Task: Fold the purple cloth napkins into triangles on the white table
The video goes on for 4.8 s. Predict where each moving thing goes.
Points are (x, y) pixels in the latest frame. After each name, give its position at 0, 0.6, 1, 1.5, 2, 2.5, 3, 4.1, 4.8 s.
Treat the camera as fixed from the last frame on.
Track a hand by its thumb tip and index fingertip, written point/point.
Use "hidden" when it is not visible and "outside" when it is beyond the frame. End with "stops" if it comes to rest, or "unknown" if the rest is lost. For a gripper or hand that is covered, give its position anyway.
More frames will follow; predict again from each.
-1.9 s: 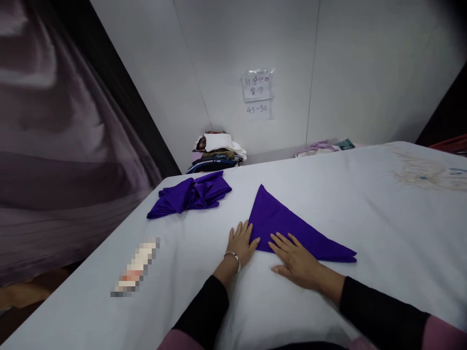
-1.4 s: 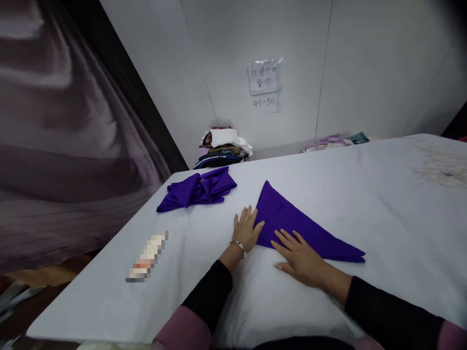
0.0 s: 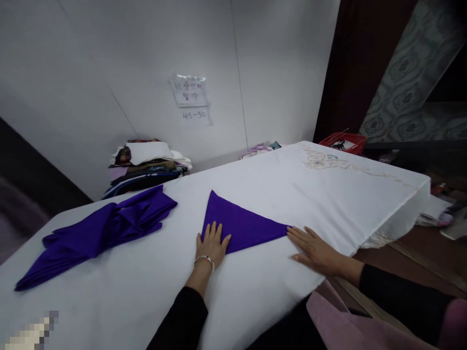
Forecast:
right hand: (295, 258)/(285, 234) (227, 267)/(223, 236) (233, 255)/(234, 229) (291, 248)/(287, 226) (218, 254)/(219, 225) (260, 238)/(258, 219) (257, 239)/(254, 215) (227, 242)/(227, 225) (226, 244)/(226, 225)

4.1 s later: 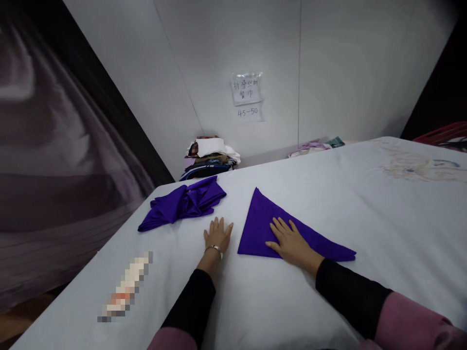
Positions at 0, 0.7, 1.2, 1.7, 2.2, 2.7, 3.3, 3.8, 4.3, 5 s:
left hand: (234, 226)/(227, 218) (262, 208)/(256, 198) (264, 192)/(257, 186) (255, 194)/(252, 191) (267, 259)/(262, 234) (277, 265)/(268, 236) (276, 267)/(269, 238) (266, 255)/(269, 238) (265, 256)/(270, 239) (276, 268)/(269, 238)
right hand: (268, 243)/(269, 224) (267, 244)/(268, 224) (267, 245)/(267, 224) (267, 244)/(267, 224) (267, 245)/(268, 225) (265, 235)/(264, 217) (245, 209)/(245, 199) (250, 183)/(256, 178) (241, 207)/(239, 197) (254, 225)/(250, 211)

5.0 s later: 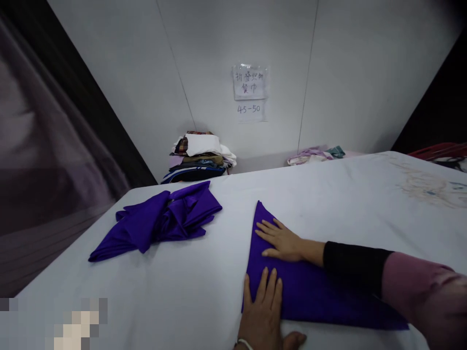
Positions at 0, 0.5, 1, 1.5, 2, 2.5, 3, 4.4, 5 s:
right hand: (263, 259)/(255, 235) (276, 264)/(267, 234) (315, 250)/(313, 226) (369, 329)/(354, 282) (327, 337)/(314, 277) (388, 333)/(366, 286) (251, 273)/(245, 241) (252, 199)/(255, 192) (281, 226)/(280, 211)

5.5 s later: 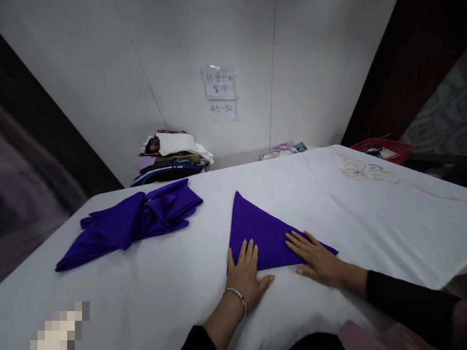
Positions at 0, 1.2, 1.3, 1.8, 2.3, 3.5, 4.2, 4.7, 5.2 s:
left hand: (271, 275)/(258, 245) (265, 279)/(260, 244) (265, 283)/(268, 247) (286, 275)/(267, 244) (252, 263)/(236, 241) (257, 260)/(244, 241) (258, 261)/(244, 241) (258, 260)/(244, 241) (256, 259)/(243, 240)
right hand: (298, 274)/(285, 244) (268, 287)/(258, 252) (269, 288)/(257, 253) (272, 283)/(258, 254) (269, 286)/(256, 254) (226, 210)/(227, 199) (228, 218)/(225, 203) (229, 197)/(231, 188) (251, 207)/(250, 197)

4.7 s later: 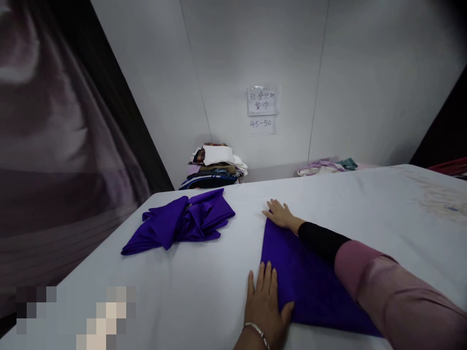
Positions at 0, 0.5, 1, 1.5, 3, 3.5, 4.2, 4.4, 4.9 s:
left hand: (293, 303)/(275, 270) (290, 299)/(274, 268) (288, 297)/(274, 267) (288, 294)/(274, 266) (307, 308)/(288, 268) (297, 291)/(283, 259) (287, 236)/(275, 220) (283, 224)/(274, 212) (271, 216)/(264, 213)
right hand: (262, 214)/(265, 204) (286, 230)/(285, 217) (303, 280)/(293, 251) (312, 346)/(297, 287) (313, 349)/(297, 296) (313, 349)/(297, 297) outside/(297, 296) outside/(296, 295) (313, 349)/(297, 295)

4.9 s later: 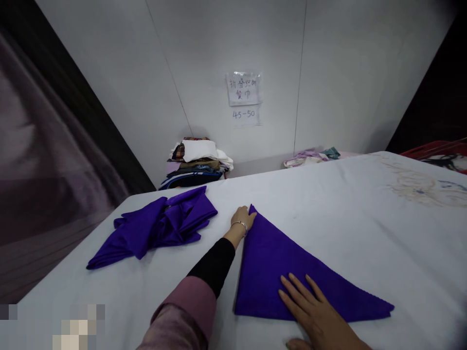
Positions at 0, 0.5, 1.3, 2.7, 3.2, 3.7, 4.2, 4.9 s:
purple napkin folded into a triangle: (286, 275) (275, 285) (283, 289) (283, 283) stops
left hand: (255, 212)/(247, 210) (228, 237)/(217, 229) (229, 278)/(208, 260) (309, 340)/outside (328, 328)/(323, 310) (334, 334)/(321, 288) (337, 336)/(321, 289) (345, 343)/(328, 294)
right hand: (292, 344)/(277, 293) (313, 337)/(286, 299) (319, 268)/(302, 262) (318, 224)/(320, 228) (316, 223)/(322, 226) (306, 234)/(304, 216) (301, 228)/(300, 214) (304, 209)/(301, 203)

